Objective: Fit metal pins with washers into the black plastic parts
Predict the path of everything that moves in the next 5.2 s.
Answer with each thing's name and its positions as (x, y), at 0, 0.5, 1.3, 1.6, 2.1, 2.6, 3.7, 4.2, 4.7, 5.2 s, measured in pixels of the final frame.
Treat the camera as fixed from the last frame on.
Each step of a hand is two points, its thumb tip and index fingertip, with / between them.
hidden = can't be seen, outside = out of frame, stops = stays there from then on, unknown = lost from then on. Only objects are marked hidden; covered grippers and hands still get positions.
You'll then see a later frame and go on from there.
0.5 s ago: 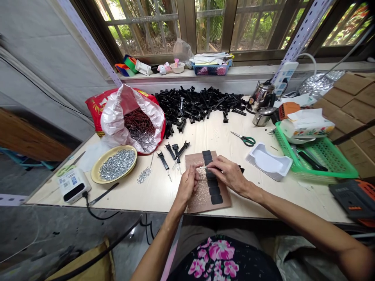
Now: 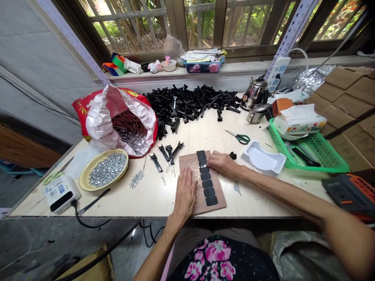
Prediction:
black plastic part with metal pin: (223, 160) (238, 167) (271, 182) hidden hidden hidden hidden hidden hidden hidden
black plastic part with metal pin: (176, 151) (176, 151) (176, 151) (176, 151) (178, 152) (182, 148) (190, 163) (196, 166) (198, 169) (199, 169)
left hand: (195, 182)/(192, 169) (194, 180)/(191, 168) (197, 179)/(194, 166) (198, 182)/(196, 170) (139, 192)/(141, 186) (145, 166)/(149, 165) (151, 163)/(153, 165) (156, 169)/(158, 168) (162, 170)/(163, 169) (166, 169)/(167, 170)

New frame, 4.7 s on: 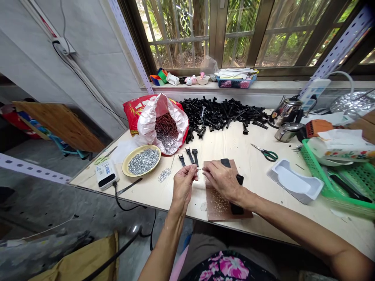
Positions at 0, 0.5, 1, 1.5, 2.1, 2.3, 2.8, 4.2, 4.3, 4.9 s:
black plastic part with metal pin: (224, 175) (225, 175) (225, 176) (232, 175) (241, 177) (241, 176) (238, 179) (252, 161) (250, 162) (320, 219)
left hand: (198, 167)/(197, 167) (201, 167)/(200, 169) (204, 167)/(203, 168) (211, 166)/(210, 167) (218, 165)/(218, 166) (218, 165)/(218, 166) (218, 166)/(218, 167) (215, 178)/(218, 165) (214, 179)/(218, 165) (225, 178)/(227, 172)
right hand: (205, 171)/(205, 171) (207, 171)/(209, 175) (210, 171)/(212, 175) (218, 172)/(217, 172) (226, 171)/(225, 171) (226, 171)/(225, 170) (224, 172)/(224, 173) (238, 173)/(236, 178) (238, 169)/(236, 173) (293, 222)/(292, 229)

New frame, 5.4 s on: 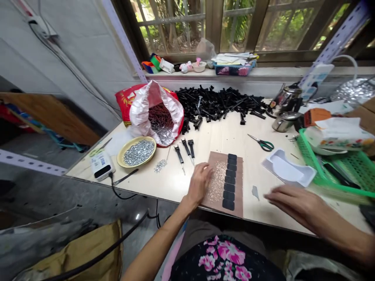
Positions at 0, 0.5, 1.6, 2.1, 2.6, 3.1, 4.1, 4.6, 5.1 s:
black plastic part with metal pin: (179, 155) (183, 152) (207, 165) (210, 167) (211, 168) (213, 168) (240, 174) (254, 178) hidden
left hand: (210, 172)/(214, 166) (160, 169)/(162, 166) (177, 161)/(177, 159) (180, 164)/(181, 162) (183, 164)/(184, 163) (186, 165)/(187, 163) (217, 178)/(218, 165) (217, 178)/(219, 166) (216, 182)/(217, 170)
right hand: (275, 207)/(264, 201) (179, 166)/(182, 168) (187, 164)/(182, 163) (189, 166)/(190, 166) (190, 167)/(192, 167) (194, 167)/(194, 167) unknown

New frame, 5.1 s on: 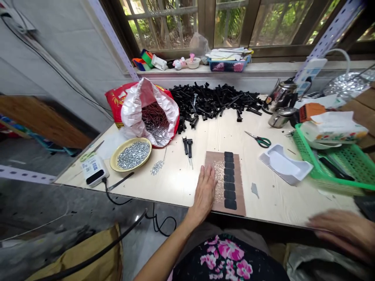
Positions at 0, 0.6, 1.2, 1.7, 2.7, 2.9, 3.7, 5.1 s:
black plastic part with metal pin: (186, 146) (187, 146) (201, 152) (203, 152) (202, 153) (204, 154) (213, 161) (226, 168)
left hand: (215, 182)/(216, 169) (161, 161)/(163, 160) (161, 168)/(161, 163) (167, 166)/(169, 161) (171, 159)/(174, 160) (177, 154)/(178, 156) (187, 157)/(187, 157) (202, 162)/(202, 159)
right hand: (306, 226)/(292, 223) (188, 156)/(189, 158) (195, 159)/(196, 160) (195, 158)/(196, 160) (195, 156)/(190, 155) (192, 156)/(186, 154) (195, 160)/(189, 158) (211, 165)/(206, 164)

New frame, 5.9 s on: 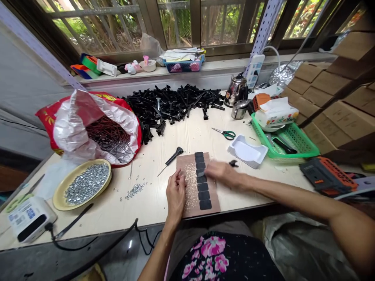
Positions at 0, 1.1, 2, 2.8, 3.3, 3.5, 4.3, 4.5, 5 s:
black plastic part with metal pin: (174, 156) (174, 156) (171, 160) (176, 172) (183, 175) (185, 174) (221, 156) (222, 164) (233, 184)
right hand: (206, 170)/(205, 173) (282, 224)/(276, 214) (160, 167)/(157, 168) (153, 178)/(150, 177) (158, 180)/(163, 179) (163, 178)/(166, 177) (206, 165)/(208, 168) (207, 173)/(209, 177) (220, 198)/(222, 200)

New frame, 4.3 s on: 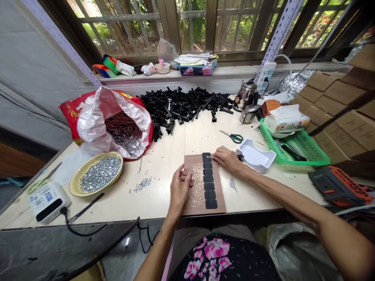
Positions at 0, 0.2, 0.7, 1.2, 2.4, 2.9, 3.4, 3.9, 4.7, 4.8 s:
black plastic part with metal pin: (230, 158) (231, 165) (241, 185) hidden hidden hidden hidden hidden hidden hidden
bunch of black plastic parts: (166, 118) (166, 118) (166, 118) (166, 118) (166, 122) (179, 133) (176, 136) stops
black plastic part: hidden hidden hidden hidden hidden hidden (159, 138) (145, 153) (143, 159) (143, 160)
black plastic part: hidden hidden hidden hidden hidden hidden hidden (160, 136) (150, 153) (150, 153)
left hand: (191, 173)/(185, 165) (189, 174)/(183, 166) (189, 174)/(184, 165) (177, 138)/(169, 134) (172, 133)/(158, 128) (174, 137)/(168, 132) (168, 148)/(168, 140) (151, 149)/(156, 152) (152, 152)/(152, 156) (153, 152)/(153, 155)
right hand: (215, 164)/(216, 168) (216, 172)/(217, 177) (227, 198)/(229, 200) (247, 166)/(242, 165) (159, 121)/(157, 116) (177, 134)/(175, 131) (169, 137)/(173, 136) (162, 132)/(160, 134) (160, 138)/(161, 134) (156, 143)/(157, 139)

